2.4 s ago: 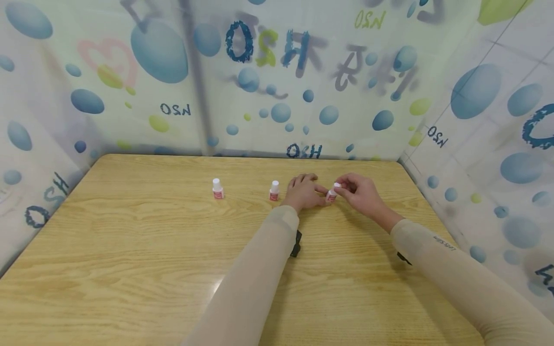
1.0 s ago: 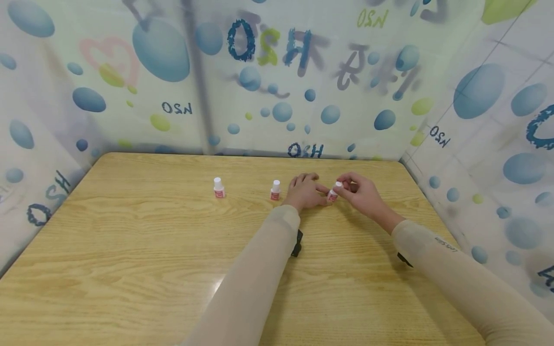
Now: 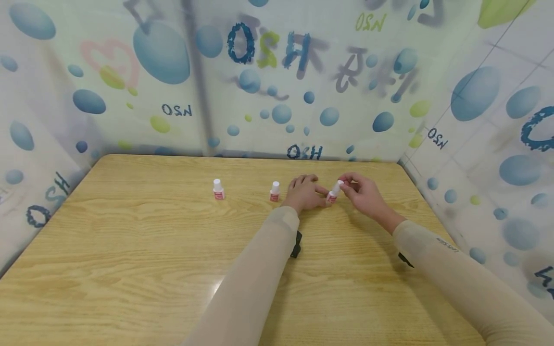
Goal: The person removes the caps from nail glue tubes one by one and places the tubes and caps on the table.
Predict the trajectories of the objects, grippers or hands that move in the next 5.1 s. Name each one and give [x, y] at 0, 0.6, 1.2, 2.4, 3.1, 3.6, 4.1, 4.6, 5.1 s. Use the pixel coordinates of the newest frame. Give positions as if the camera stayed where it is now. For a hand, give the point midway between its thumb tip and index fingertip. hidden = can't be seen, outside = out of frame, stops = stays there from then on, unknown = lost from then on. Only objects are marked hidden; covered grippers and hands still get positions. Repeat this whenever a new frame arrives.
small white glue cap: [340, 184] [345, 181] [350, 182] [352, 188] [342, 197] stops
right hand: [336, 183] [341, 181] [349, 179] [345, 190] [336, 200] [336, 201] [337, 199] [336, 200] [339, 196]

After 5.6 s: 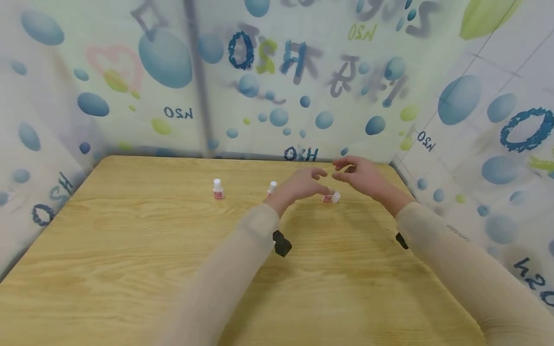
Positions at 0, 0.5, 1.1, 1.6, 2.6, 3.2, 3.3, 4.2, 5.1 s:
left hand: [325, 183] [271, 179] [265, 201] stops
right hand: [328, 171] [286, 176] [267, 183] [269, 185] [265, 188] stops

